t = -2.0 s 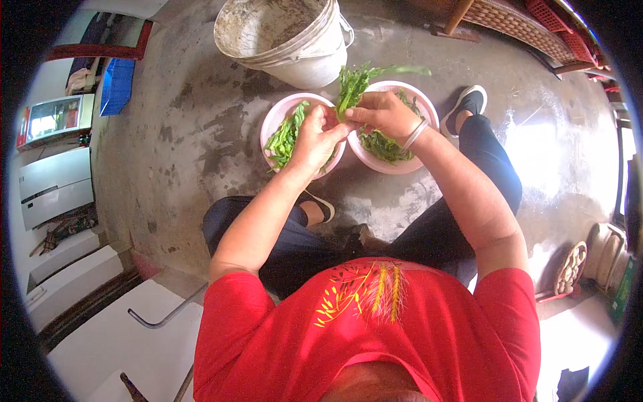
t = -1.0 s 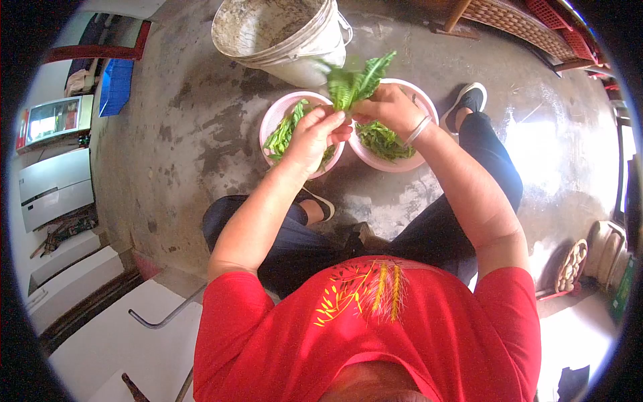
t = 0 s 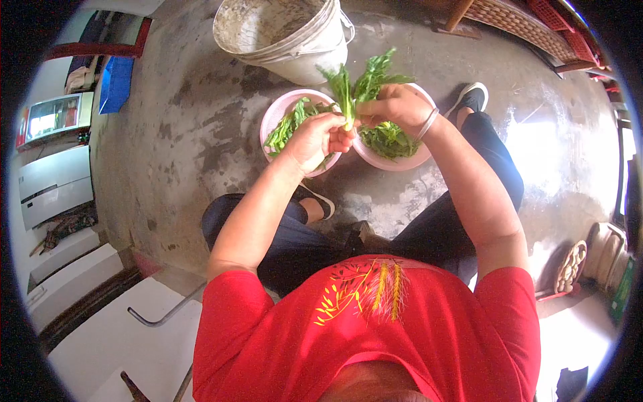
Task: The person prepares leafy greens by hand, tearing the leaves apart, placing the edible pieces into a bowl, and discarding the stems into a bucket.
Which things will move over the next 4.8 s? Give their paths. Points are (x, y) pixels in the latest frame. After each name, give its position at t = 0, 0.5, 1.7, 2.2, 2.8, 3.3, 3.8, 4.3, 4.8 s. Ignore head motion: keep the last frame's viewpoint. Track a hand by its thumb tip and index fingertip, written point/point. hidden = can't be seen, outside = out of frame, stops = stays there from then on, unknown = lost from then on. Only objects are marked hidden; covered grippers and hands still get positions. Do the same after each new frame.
leafy green sprig: (360, 86) (362, 90) (388, 109) hidden hidden hidden hidden hidden hidden
leafy green sprig: hidden hidden hidden hidden hidden (307, 130) (316, 115) (358, 76) (348, 78)
left hand: (342, 118)/(352, 123) (347, 124)/(355, 141) (322, 96)/(329, 90) (235, 8)/(241, 8) (311, 138)/(306, 137) (312, 141)/(306, 137) (303, 115)/(304, 116) (339, 108)/(346, 104) (345, 105)/(343, 105)
right hand: (357, 107)/(355, 109) (348, 115)/(354, 124) (398, 119)/(410, 106) (398, 95)/(405, 85) (385, 103)/(384, 87) (377, 109)/(377, 94) (378, 113)/(381, 103) (349, 104)/(348, 108) (346, 109)/(345, 102)

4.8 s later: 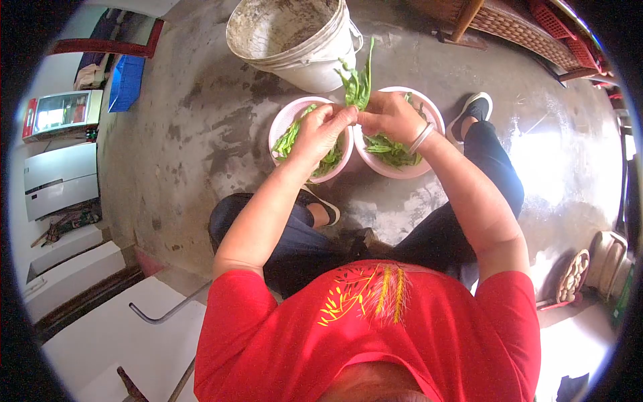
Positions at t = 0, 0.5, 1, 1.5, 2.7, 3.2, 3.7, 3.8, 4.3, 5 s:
leafy green sprig: (357, 86) (347, 93) (345, 104) (353, 97) (360, 93) (374, 82) (361, 95) (360, 92) (365, 89) (376, 89)
left hand: (353, 112)/(351, 112) (351, 109)/(351, 110) (344, 107)/(345, 106) (329, 98)/(333, 98) (348, 113)/(353, 116) (336, 106)/(344, 105) (351, 119)/(359, 120) (351, 117)/(359, 118) (355, 123)/(360, 126) (352, 117)/(357, 128)
right hand: (354, 115)/(353, 109) (356, 122)/(355, 115) (358, 130)/(359, 119) (362, 102)/(357, 101) (363, 103)/(357, 105) (373, 95)/(364, 97) (363, 110)/(359, 108) (364, 112)/(359, 111) (363, 109)/(358, 108) (366, 99)/(363, 111)

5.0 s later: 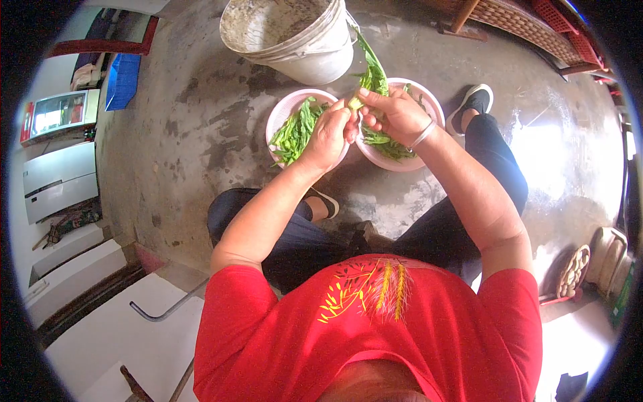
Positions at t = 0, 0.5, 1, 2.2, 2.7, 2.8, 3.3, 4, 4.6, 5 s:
leafy green sprig: (373, 80) (409, 63) hidden hidden hidden hidden hidden hidden hidden hidden
large leafy green sprig: hidden hidden hidden (326, 118) (317, 113) (316, 98) (373, 63) (344, 80) (354, 70) (325, 81)
left hand: (348, 109)/(354, 120) (325, 101)/(335, 105) (307, 69)/(314, 70) (327, 126)/(321, 120) (303, 110)/(298, 98) (301, 102)/(293, 87) (352, 108)/(345, 96) (327, 96)/(333, 95) (327, 96)/(332, 92) (345, 101)/(344, 95)
right hand: (363, 91)/(359, 103) (396, 88)/(398, 87) (399, 105)/(399, 85) (374, 108)/(367, 90) (367, 131)/(363, 116) (362, 145)/(357, 131) (365, 93)/(358, 94) (366, 91)/(356, 94) (374, 83)/(366, 79) (357, 100)/(356, 88)

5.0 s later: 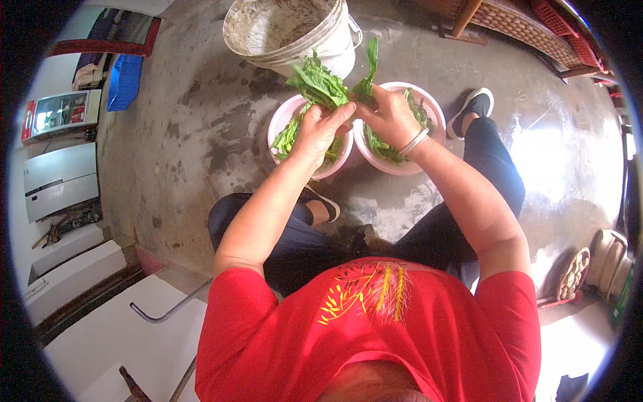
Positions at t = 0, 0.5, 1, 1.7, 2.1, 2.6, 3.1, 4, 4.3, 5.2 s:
large leafy green sprig: (329, 85) (326, 85) (336, 84) (342, 83) (316, 85) (340, 88) (345, 89) (346, 90) (332, 89) (389, 100)
left hand: (348, 105)/(347, 99) (326, 93)/(335, 89) (341, 106)/(344, 98) (328, 98)/(330, 90) (317, 96)/(321, 90) (335, 104)/(335, 96) (338, 110)/(344, 100) (340, 110)/(349, 117) (342, 112)/(347, 118) (379, 144)/(377, 147)
right hand: (360, 105)/(359, 92) (373, 87)/(364, 80) (359, 96)/(357, 97) (367, 94)/(359, 92) (376, 86)/(368, 87) (357, 96)/(356, 102) (368, 88)/(364, 98) (358, 110)/(361, 98) (389, 114)/(396, 101) (382, 96)/(388, 102)

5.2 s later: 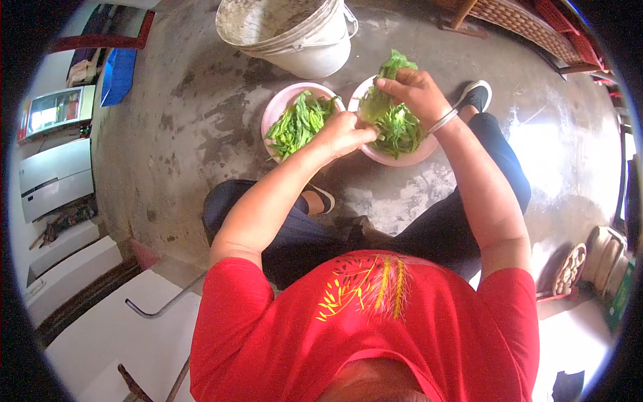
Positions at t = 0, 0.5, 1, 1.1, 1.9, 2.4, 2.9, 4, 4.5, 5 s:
small leafy green sprig: hidden hidden hidden hidden (323, 111) (324, 109) (354, 67) (348, 63) (336, 69) (344, 69)
left hand: (374, 134)/(372, 137) (322, 73)/(322, 69) (295, 70)/(296, 68) (310, 96)/(313, 98) (328, 114)/(319, 108) (318, 90)/(318, 92) (235, 7)/(228, 1) (349, 94)/(347, 86) (327, 85)/(335, 84) (332, 91)/(339, 89)
right hand: (378, 85)/(384, 90) (398, 95)/(407, 83) (395, 85)/(397, 69) (392, 87)/(393, 72) (373, 94)/(371, 81) (357, 114)/(355, 95) (363, 81)/(358, 83) (355, 83)/(353, 88) (355, 73)/(346, 81) (348, 87)/(343, 88)

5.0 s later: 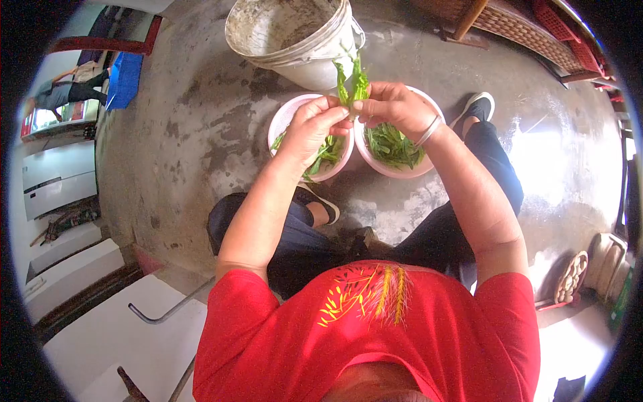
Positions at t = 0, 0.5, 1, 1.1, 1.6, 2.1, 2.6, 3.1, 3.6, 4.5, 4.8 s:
small leafy green sprig: (353, 84) (356, 83) (371, 86) (374, 85) (377, 87) (383, 85) (391, 116) hidden hidden hidden hidden
small leafy green sprig: hidden hidden hidden hidden hidden hidden hidden hidden (318, 143) (337, 112) (348, 105)
left hand: (341, 107)/(348, 104) (340, 111)/(346, 111) (345, 115)/(350, 122) (344, 113)/(351, 118) (340, 112)/(349, 112) (347, 112)/(356, 114) (329, 98)/(334, 93) (259, 25)/(258, 22) (323, 138)/(323, 140) (331, 121)/(340, 117) (345, 121)/(352, 112)
right hand: (358, 104)/(352, 104) (357, 99)/(351, 99) (356, 103)/(354, 107) (354, 104)/(356, 108) (352, 104)/(352, 103) (365, 89)/(360, 98) (404, 125)/(412, 116) (399, 111)/(400, 103) (392, 116)/(393, 105) (374, 131)/(369, 122) (366, 137)/(363, 129)

